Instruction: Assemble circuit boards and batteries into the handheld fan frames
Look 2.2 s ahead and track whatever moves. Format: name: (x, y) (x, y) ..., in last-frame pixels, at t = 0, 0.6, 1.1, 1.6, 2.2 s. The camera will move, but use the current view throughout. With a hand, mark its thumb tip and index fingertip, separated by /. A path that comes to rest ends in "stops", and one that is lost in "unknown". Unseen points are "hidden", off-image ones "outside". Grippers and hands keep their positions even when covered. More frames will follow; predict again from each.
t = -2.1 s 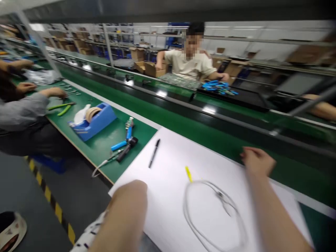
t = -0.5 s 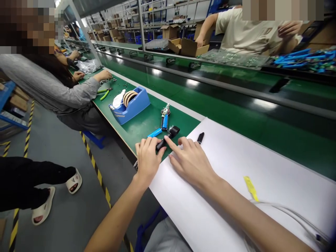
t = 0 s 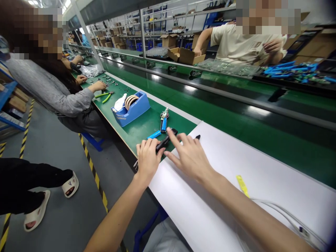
right hand: (169, 149)/(170, 129) (202, 157)/(187, 142) (177, 156)/(165, 139) (177, 152)/(166, 131) (244, 163)/(249, 141)

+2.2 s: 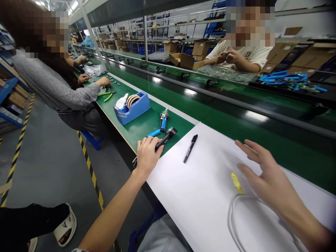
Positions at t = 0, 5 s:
black fan frame with wired blue battery: (162, 141) (170, 141)
left hand: (161, 146)/(160, 144) (164, 135)/(164, 144)

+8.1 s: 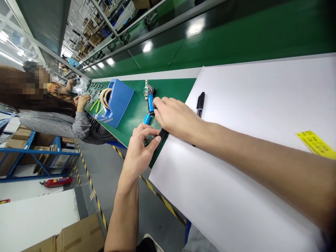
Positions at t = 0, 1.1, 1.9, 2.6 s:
black fan frame with wired blue battery: (162, 135) (150, 143) (156, 142) (164, 140)
left hand: (158, 137)/(162, 135) (151, 151)/(147, 149) (156, 152)/(154, 151) (165, 152)/(160, 144)
right hand: (156, 111)/(156, 108) (139, 106)/(143, 102) (151, 112)/(153, 115) (155, 112)/(158, 115)

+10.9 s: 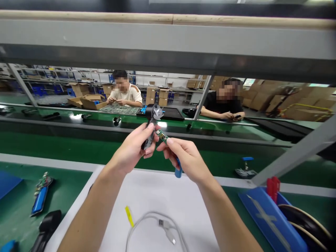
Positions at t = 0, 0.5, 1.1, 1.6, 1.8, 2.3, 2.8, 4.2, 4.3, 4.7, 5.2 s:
open fan frame with motor, wired circuit board and blue battery: (152, 127) (157, 127) (158, 128) (159, 132) (160, 131) (160, 130) (160, 128) (157, 132) stops
left hand: (157, 122)/(161, 128) (159, 124)/(168, 126) (166, 128)/(166, 123) (168, 128)/(166, 129) (167, 128)/(167, 128) (165, 128)/(169, 121) (164, 131)/(167, 127) (163, 127)/(167, 130) (162, 127)/(167, 131) (161, 127)/(166, 129) (159, 127)/(165, 129)
right hand: (166, 137)/(159, 150) (165, 142)/(164, 150) (173, 143)/(172, 154) (175, 139)/(175, 150) (175, 140)/(174, 151) (174, 142)/(173, 153) (171, 143)/(170, 154) (167, 142)/(164, 151) stops

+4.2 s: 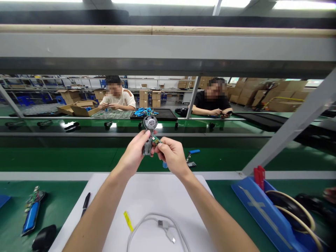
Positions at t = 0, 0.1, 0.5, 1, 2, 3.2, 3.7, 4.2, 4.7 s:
open fan frame with motor, wired circuit board and blue battery: (149, 135) (148, 135) (148, 135) (148, 135) (141, 130) (134, 127) (144, 134) (148, 138) (154, 139)
left hand: (153, 130)/(159, 133) (153, 130)/(158, 133) (151, 131)/(157, 132) (150, 130)/(157, 132) (149, 145)/(148, 129) (151, 132)/(142, 126) (158, 136)/(151, 137) (146, 128)/(158, 141) (144, 146)/(143, 144)
right hand: (158, 145)/(156, 153) (158, 144)/(157, 153) (159, 145)/(156, 153) (159, 144)/(156, 152) (151, 151)/(152, 153) (162, 134)/(159, 143) (149, 148)/(147, 155) (149, 151)/(143, 154) (154, 143)/(154, 152)

